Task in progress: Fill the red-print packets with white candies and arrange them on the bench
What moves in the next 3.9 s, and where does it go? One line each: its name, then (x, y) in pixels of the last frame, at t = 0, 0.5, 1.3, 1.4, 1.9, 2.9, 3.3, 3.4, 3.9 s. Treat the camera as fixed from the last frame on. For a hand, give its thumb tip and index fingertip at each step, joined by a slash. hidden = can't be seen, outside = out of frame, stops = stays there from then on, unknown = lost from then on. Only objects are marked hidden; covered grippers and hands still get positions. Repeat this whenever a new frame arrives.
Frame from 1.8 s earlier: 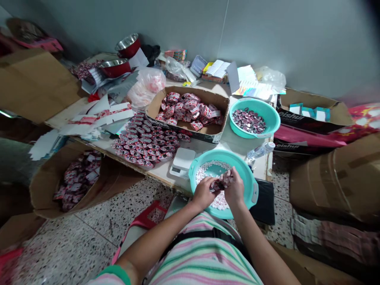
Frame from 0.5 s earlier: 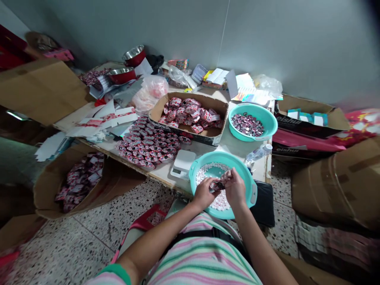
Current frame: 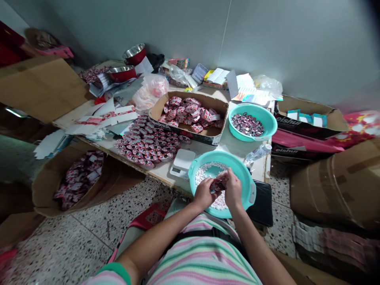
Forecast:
red-print candy packet: (217, 186) (208, 181) (206, 182) (208, 183) (214, 190) (219, 190) (216, 185) stops
left hand: (219, 194)/(220, 182) (210, 187)/(208, 177) (206, 188)/(206, 178) (208, 190)/(208, 179) (217, 196)/(218, 186) (219, 197)/(220, 185) (218, 192)/(217, 181) (219, 189)/(217, 180) (219, 189)/(216, 186)
right hand: (229, 169)/(222, 177) (221, 179)/(223, 181) (223, 178)/(223, 184) (230, 174)/(229, 176) (228, 170)/(226, 175) (247, 169)/(248, 184) (254, 177)/(254, 189) (252, 181)/(253, 192) (253, 182)/(252, 193)

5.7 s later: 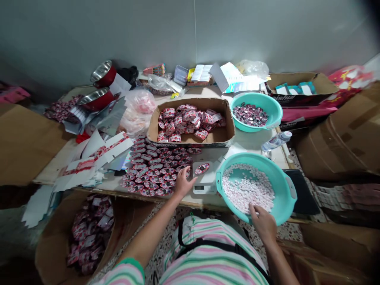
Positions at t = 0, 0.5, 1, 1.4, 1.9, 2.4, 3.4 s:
red-print candy packet: (202, 169) (202, 169) (202, 169) (202, 169) (202, 169) (201, 170) (188, 190)
left hand: (195, 178)/(191, 167) (186, 183)/(184, 178) (191, 180)/(191, 177) (190, 180)/(191, 177) (189, 181)/(190, 178) (190, 177)/(191, 174) (185, 195)/(186, 186)
right hand: (250, 206)/(250, 212) (249, 206)/(250, 212) (238, 204)/(239, 206) (231, 197)/(231, 201) (235, 199)/(236, 200) (202, 167)/(201, 165) (238, 194)/(240, 191)

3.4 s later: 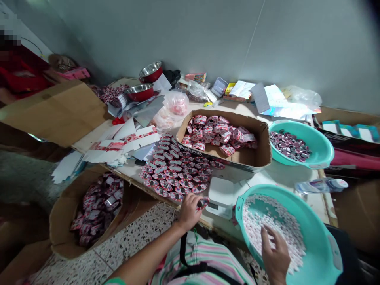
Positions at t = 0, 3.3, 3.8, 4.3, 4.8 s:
red-print candy packet: hidden (244, 207) (280, 235) (291, 240) (300, 244)
handful of white candies: hidden (274, 234) (319, 240) (322, 242) (326, 247)
left hand: (202, 208)/(205, 199) (252, 218)/(244, 203) (278, 243)/(285, 230) (297, 252)/(298, 235) (305, 256)/(304, 240)
right hand: (264, 231)/(265, 227) (281, 222)/(279, 228) (322, 228)/(319, 232) (330, 229)/(319, 233) (335, 229)/(325, 237)

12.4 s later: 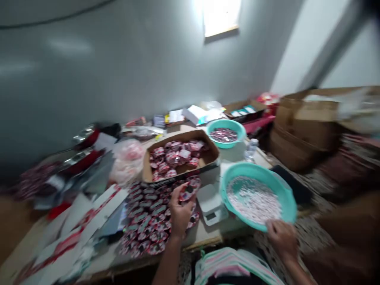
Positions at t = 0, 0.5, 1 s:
red-print candy packet: (189, 190) (178, 196) (207, 192)
left hand: (194, 195)/(187, 186) (183, 200)/(177, 191) (205, 198)/(204, 190)

